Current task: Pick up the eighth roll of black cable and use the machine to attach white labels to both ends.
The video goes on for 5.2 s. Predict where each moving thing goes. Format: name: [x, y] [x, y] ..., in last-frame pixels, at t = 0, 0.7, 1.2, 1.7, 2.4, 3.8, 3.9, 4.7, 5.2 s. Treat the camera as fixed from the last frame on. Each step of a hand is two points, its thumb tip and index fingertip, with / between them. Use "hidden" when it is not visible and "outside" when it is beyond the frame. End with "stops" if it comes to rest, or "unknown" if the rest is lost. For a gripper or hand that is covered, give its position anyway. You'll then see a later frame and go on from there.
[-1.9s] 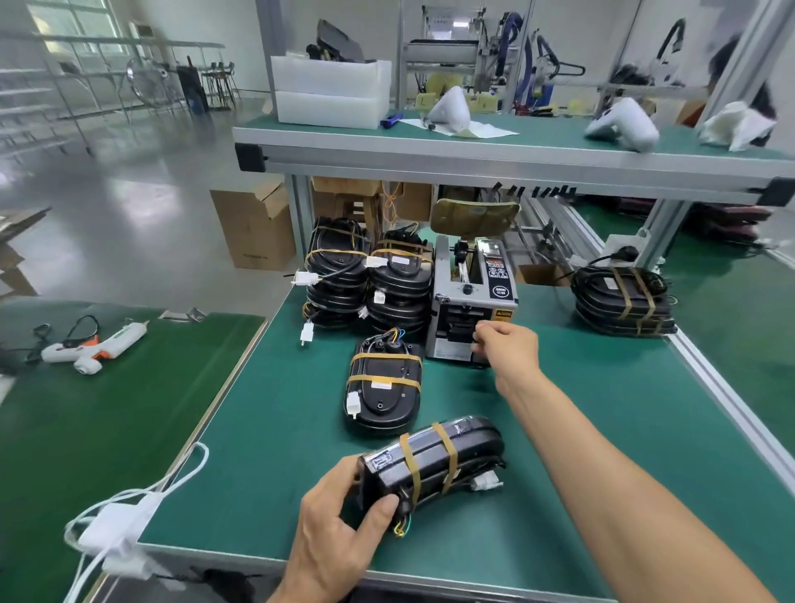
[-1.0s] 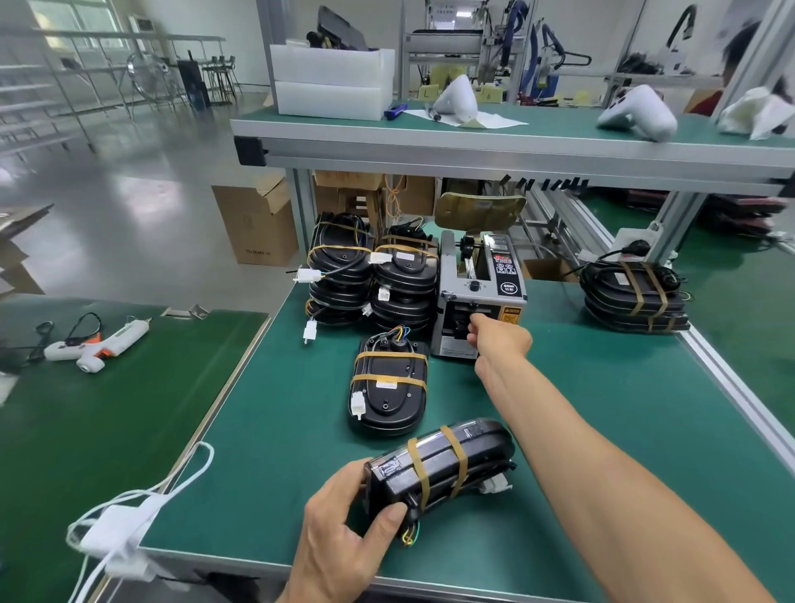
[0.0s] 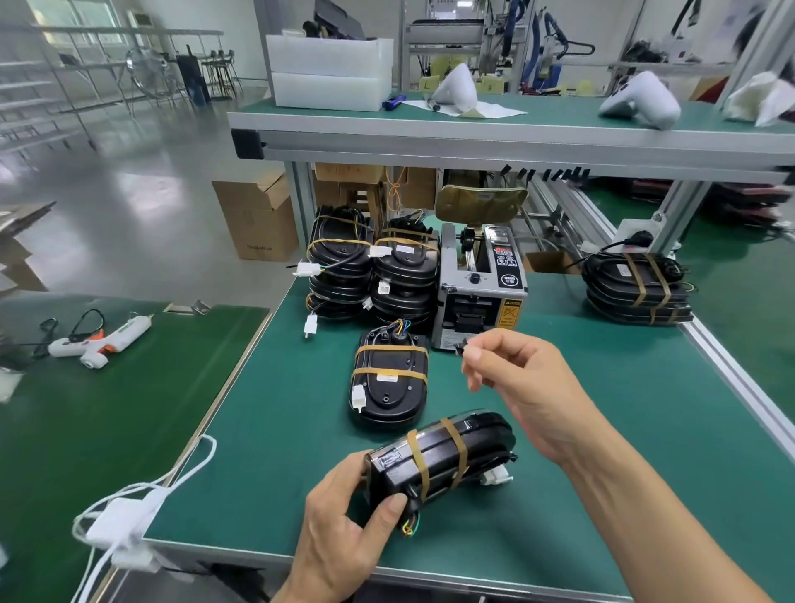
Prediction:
small black tape piece: [461, 348] [485, 381] [471, 382] [484, 370] [507, 391] hidden hidden hidden hidden
right hand: [465, 352]/[465, 364] [492, 393]/[469, 360] [477, 385]/[478, 399] [493, 374]/[464, 379] [516, 400]/[512, 409] [491, 428]/[503, 441] [490, 428]/[502, 442] [484, 422]/[487, 436] [518, 462]/[476, 419]

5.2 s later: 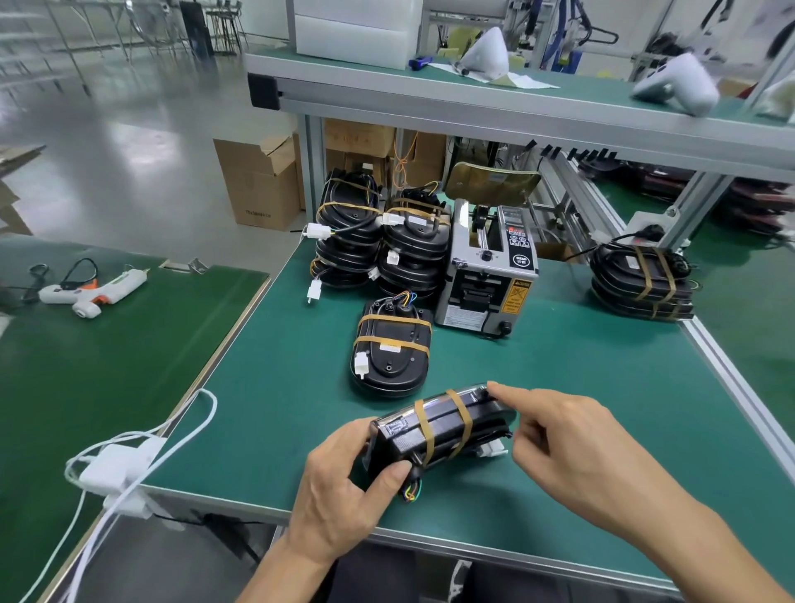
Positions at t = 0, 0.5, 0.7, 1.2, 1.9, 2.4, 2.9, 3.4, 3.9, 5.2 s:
black oval unit with rubber bands and white connector: [441, 426] [441, 427] [440, 428] [439, 428] [449, 423] [447, 425] [454, 427] [439, 415] [437, 400] [419, 424]
small black tape piece: hidden hidden hidden hidden hidden [566, 411] [571, 406] hidden hidden [512, 436]
left hand: [400, 453]/[392, 430] [400, 453]/[394, 428] [400, 451]/[394, 429] [398, 449]/[395, 430] [433, 431]/[425, 396] [429, 437]/[423, 406] [433, 438]/[433, 411] [405, 423]/[410, 396] [401, 440]/[395, 392] [405, 441]/[396, 387]
right hand: [521, 435]/[481, 392] [517, 482]/[487, 411] [503, 449]/[464, 386] [501, 483]/[471, 399] [536, 422]/[542, 341] [602, 406]/[555, 353] [570, 403]/[566, 362] [519, 390]/[531, 351] [482, 359]/[511, 287] [525, 319]/[514, 343]

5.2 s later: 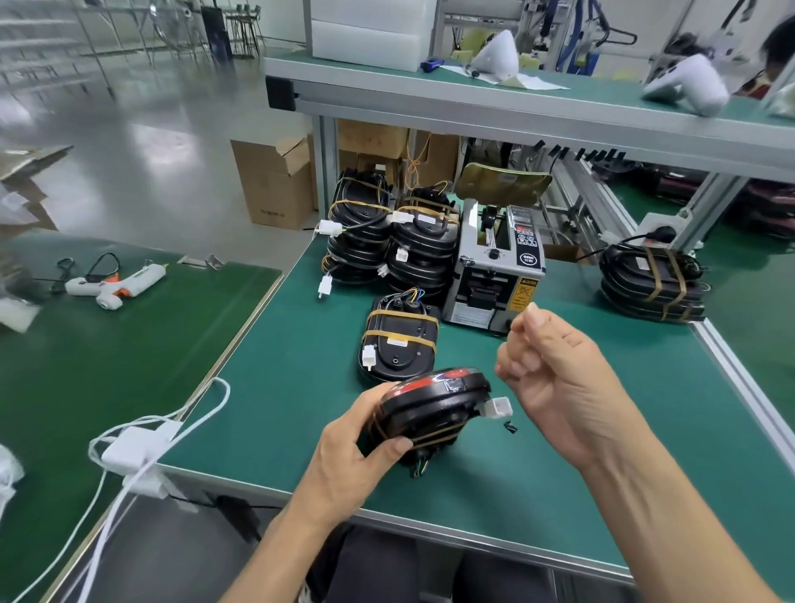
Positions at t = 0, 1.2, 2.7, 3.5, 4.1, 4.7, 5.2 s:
small black tape piece: hidden [467, 424] [518, 360] [513, 518] [507, 512] [518, 402] [470, 330]
left hand: [409, 429]/[402, 378] [390, 410]/[390, 376] stops
right hand: [526, 311]/[515, 334] [478, 416]/[473, 420] [524, 363]/[530, 358] [505, 377]/[503, 381] [515, 516]/[499, 507] [518, 403]/[525, 407] [472, 330]/[478, 330]

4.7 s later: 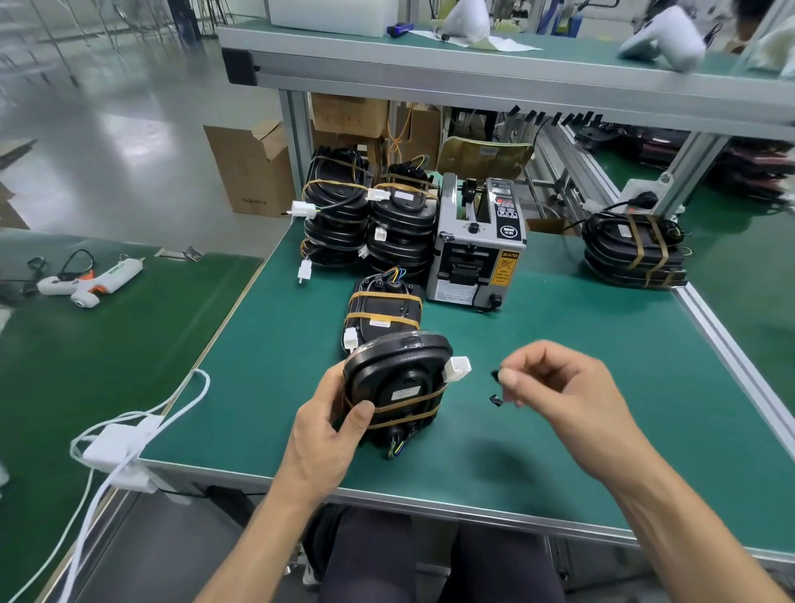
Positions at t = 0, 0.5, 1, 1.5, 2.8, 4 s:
black oval unit with rubber bands and white connector: [396, 385] [398, 389] [392, 380] [414, 377] stops
small black tape piece: [496, 374] [436, 302] [397, 299] [402, 287] [402, 294] [399, 295]
left hand: [368, 391]/[367, 355] [369, 392]/[368, 357] [371, 389]/[341, 328] [392, 289]/[398, 283] [389, 294]/[396, 306] [384, 293]/[393, 305]
right hand: [498, 376]/[505, 379] [444, 304]/[451, 304] [408, 304]/[408, 306] [412, 293]/[408, 295] [407, 292]/[405, 306] [411, 293]/[405, 302]

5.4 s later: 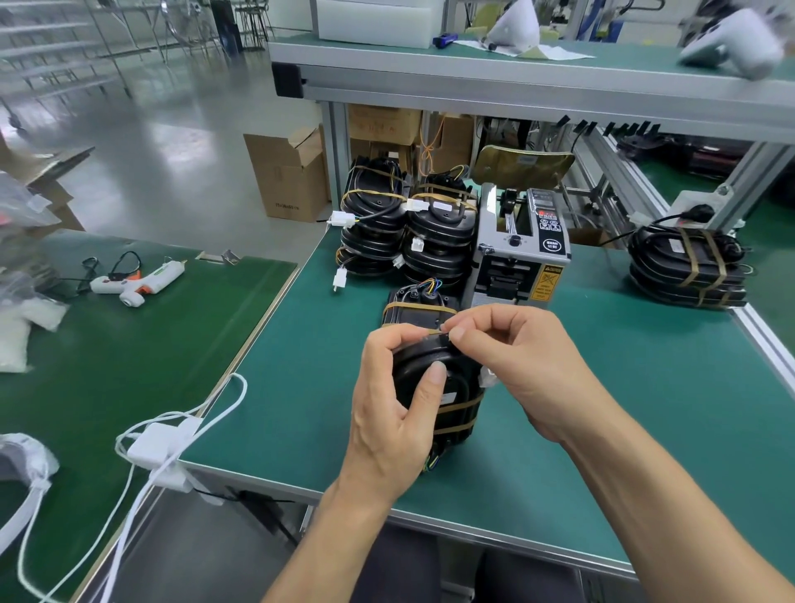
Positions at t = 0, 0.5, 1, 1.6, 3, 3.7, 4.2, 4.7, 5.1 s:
left hand: [435, 362]/[418, 333] [433, 364]/[419, 328] [434, 364]/[424, 328] [433, 365]/[421, 329] [429, 364]/[437, 340] [432, 362]/[431, 328] [431, 358]/[436, 325] [433, 364]/[426, 317] [432, 361]/[429, 329]
right hand: [451, 330]/[451, 341] [461, 334]/[460, 334] [464, 332]/[463, 334] [451, 331]/[454, 342] [450, 329]/[453, 334] [457, 327]/[452, 330] [443, 350]/[446, 333] [460, 321]/[458, 327] [454, 331]/[457, 340]

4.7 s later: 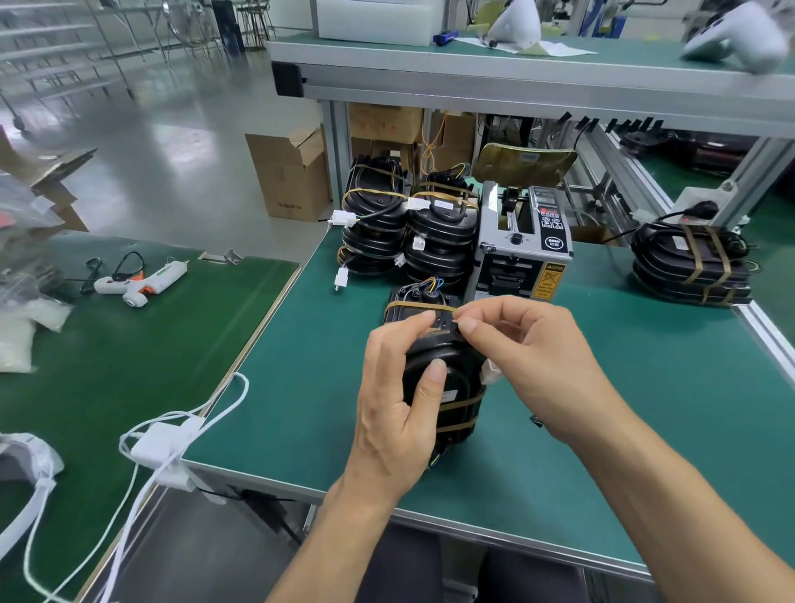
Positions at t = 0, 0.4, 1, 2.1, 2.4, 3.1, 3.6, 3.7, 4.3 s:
left hand: [434, 363]/[426, 316] [433, 359]/[430, 327] [431, 360]/[436, 329] [433, 362]/[413, 320] [435, 362]/[427, 328] [410, 367]/[399, 333] [406, 410]/[391, 357] [407, 430]/[391, 368] [404, 420]/[387, 377]
right hand: [461, 320]/[458, 325] [455, 330]/[458, 338] [450, 330]/[454, 337] [466, 325]/[454, 313] [448, 333]/[446, 323] [447, 414]/[456, 357] [461, 412]/[448, 343] [452, 414]/[435, 347] [527, 292]/[520, 284]

